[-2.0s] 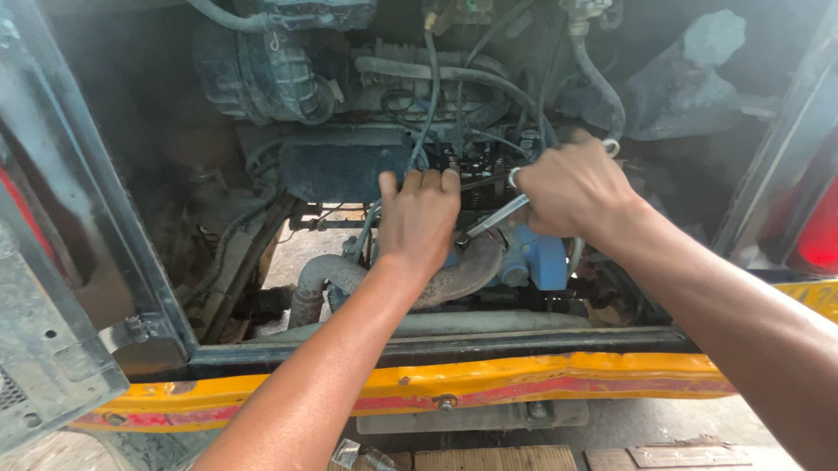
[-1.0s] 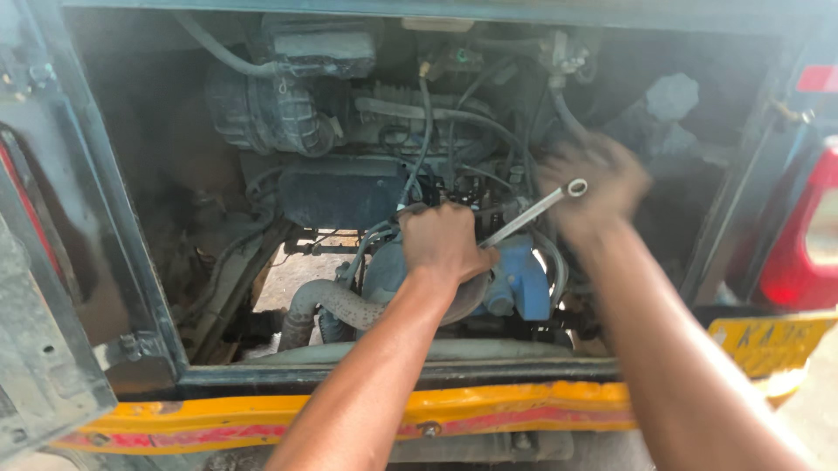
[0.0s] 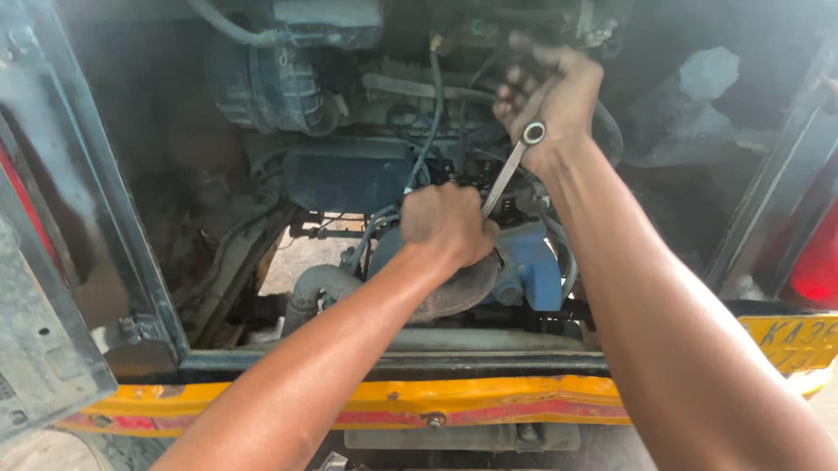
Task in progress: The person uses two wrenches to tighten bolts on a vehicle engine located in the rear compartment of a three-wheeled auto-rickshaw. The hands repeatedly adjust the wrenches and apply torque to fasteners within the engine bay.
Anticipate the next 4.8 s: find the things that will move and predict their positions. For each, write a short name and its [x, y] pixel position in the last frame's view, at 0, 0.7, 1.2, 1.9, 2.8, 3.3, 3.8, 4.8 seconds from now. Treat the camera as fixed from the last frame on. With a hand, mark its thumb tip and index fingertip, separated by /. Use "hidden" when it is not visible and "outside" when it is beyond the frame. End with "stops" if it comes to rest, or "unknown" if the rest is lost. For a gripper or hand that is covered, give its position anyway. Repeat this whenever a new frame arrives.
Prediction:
silver double-ended ring wrench: [507, 178] [525, 235] [527, 224] [524, 226] [538, 239] [483, 201] [532, 233] [569, 210]
left hand: [493, 231]/[467, 225] [440, 242]/[456, 201] [445, 237]/[456, 207] [438, 240]/[452, 205] [437, 246]/[454, 201] [452, 263]/[451, 204] [447, 251]/[453, 194] [476, 264]/[462, 256]
right hand: [553, 51]/[522, 46] [643, 189]/[588, 196] [622, 171]/[578, 194] [629, 165]/[575, 180] [645, 200]/[602, 192] [532, 90]/[512, 145] [636, 178]/[584, 179] [700, 153]/[637, 180]

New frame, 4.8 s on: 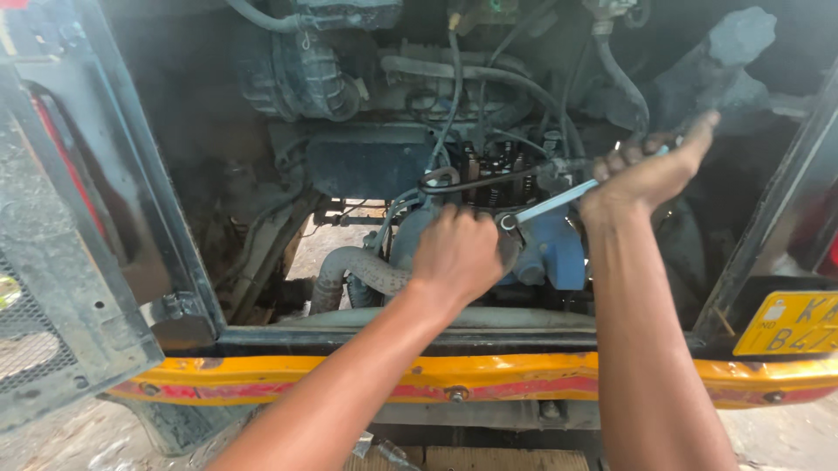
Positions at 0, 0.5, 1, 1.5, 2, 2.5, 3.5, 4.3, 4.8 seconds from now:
silver double-ended ring wrench: [588, 186] [595, 190] [608, 186] [600, 187] [598, 190] [593, 192] [594, 192] [554, 198] [549, 194]
left hand: [493, 243]/[479, 236] [493, 223]/[465, 223] [510, 234]/[471, 223] [503, 235]/[472, 226] [506, 234]/[474, 224] [502, 233]/[470, 223] [509, 235]/[472, 226] [463, 230]/[447, 232] [481, 249]/[451, 225]
right hand: [728, 119]/[660, 152] [717, 113]/[659, 154] [745, 114]/[678, 146] [731, 116]/[667, 148] [729, 114]/[666, 151] [716, 117]/[657, 151] [716, 119]/[657, 152] [652, 134]/[611, 166] [627, 117]/[599, 158]

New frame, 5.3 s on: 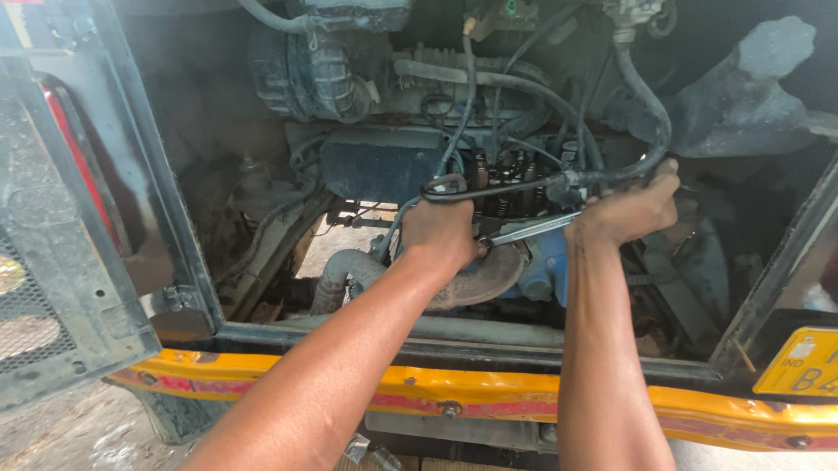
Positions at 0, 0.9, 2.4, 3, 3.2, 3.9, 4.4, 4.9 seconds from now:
silver double-ended ring wrench: [560, 221] [506, 172] [558, 213] [520, 190] [526, 188] [488, 177] [555, 204] [480, 182]
left hand: [480, 252]/[459, 207] [457, 154]/[445, 129] [437, 146]/[428, 133] [433, 151]/[421, 138] [433, 150]/[417, 142] [425, 155]/[408, 154] [433, 161]/[409, 161] [436, 160]/[410, 158]
right hand: [680, 162]/[642, 180] [499, 119]/[519, 124] [603, 186]/[612, 181] [532, 149]/[532, 144] [548, 158]/[549, 143] [496, 142]/[493, 137] [586, 173]/[594, 163] [493, 168]/[478, 150]

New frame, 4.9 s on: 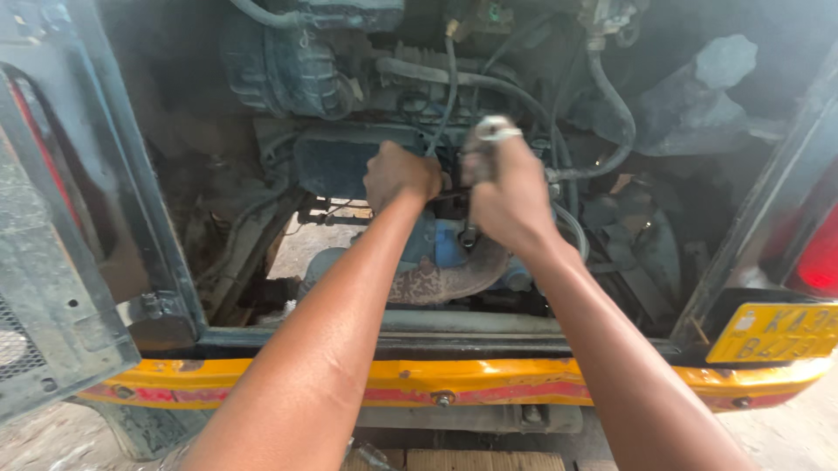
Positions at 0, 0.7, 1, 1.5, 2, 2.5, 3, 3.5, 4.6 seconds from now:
silver double-ended ring wrench: [481, 184] [471, 185] [502, 192] [548, 210] [477, 189] [544, 207] [483, 186] [554, 215] [613, 183]
left hand: [433, 163]/[405, 161] [436, 164]/[407, 165] [428, 164]/[402, 167] [369, 191]/[383, 198] [406, 194]/[413, 202] [461, 245]/[447, 227] [467, 241]/[455, 227] [475, 245]/[450, 224] [494, 235]/[462, 225]
right hand: [492, 172]/[479, 156] [487, 172]/[473, 146] [502, 160]/[498, 152] [583, 184]/[588, 177] [481, 161]/[470, 156] [570, 182]/[579, 176] [483, 149]/[476, 143] [590, 190]/[593, 182] [661, 154]/[665, 145]

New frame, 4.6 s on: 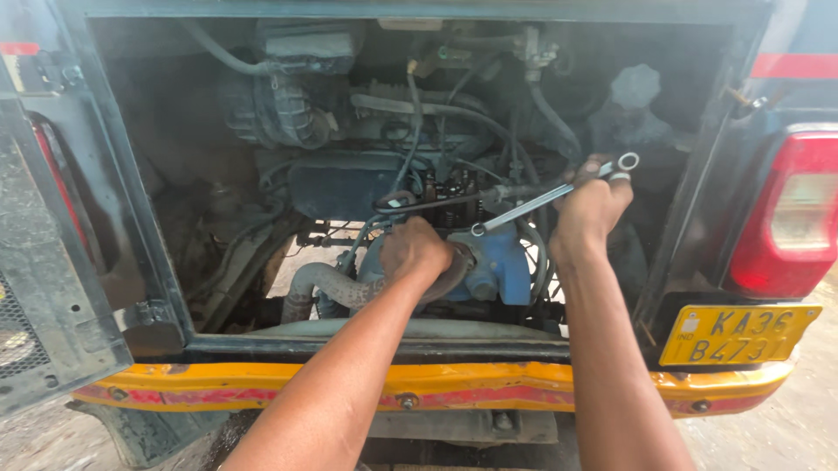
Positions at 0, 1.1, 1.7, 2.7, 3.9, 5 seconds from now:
silver double-ended ring wrench: [553, 195] [565, 300] [551, 267] [497, 152] [442, 194] [486, 194]
left hand: [452, 245]/[426, 237] [543, 251]/[535, 268] [525, 284]/[531, 279] [423, 175]/[421, 162] [427, 241]/[424, 192] [421, 238]/[422, 194]
right hand: [591, 168]/[592, 160] [553, 245]/[548, 247] [493, 245]/[492, 254] [527, 102]/[516, 113] [443, 160]/[433, 162] [517, 151]/[506, 157]

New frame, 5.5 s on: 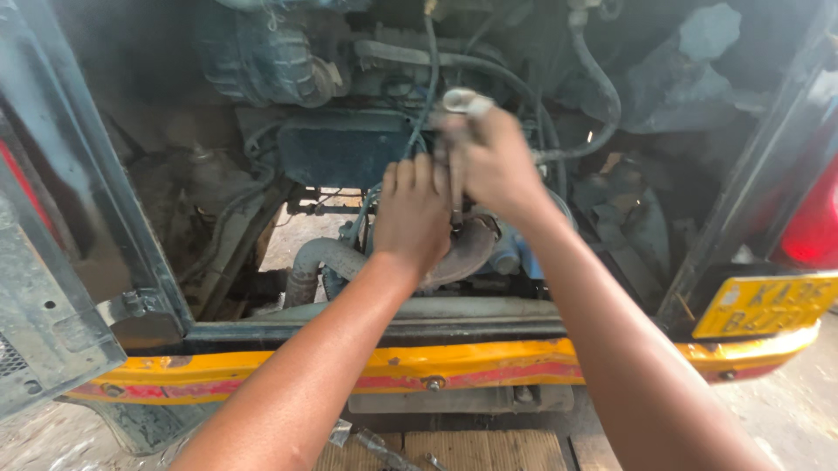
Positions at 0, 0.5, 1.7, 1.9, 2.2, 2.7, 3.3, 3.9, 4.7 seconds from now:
silver double-ended ring wrench: [456, 164] [534, 199] [519, 176] [534, 199] [470, 160] [562, 150] [560, 157] [561, 162] [572, 168]
left hand: [434, 213]/[434, 157] [430, 217]/[438, 169] [437, 226]/[435, 173] [430, 219]/[438, 172] [439, 229]/[431, 170] [476, 229]/[460, 222] [483, 219]/[448, 211] stops
right hand: [464, 132]/[450, 119] [593, 166]/[576, 170] [540, 146]/[532, 136] [568, 172]/[561, 161] [473, 126]/[458, 127] [583, 109]/[565, 107] [589, 117]/[568, 112] [593, 127]/[572, 121] [606, 134]/[585, 130]

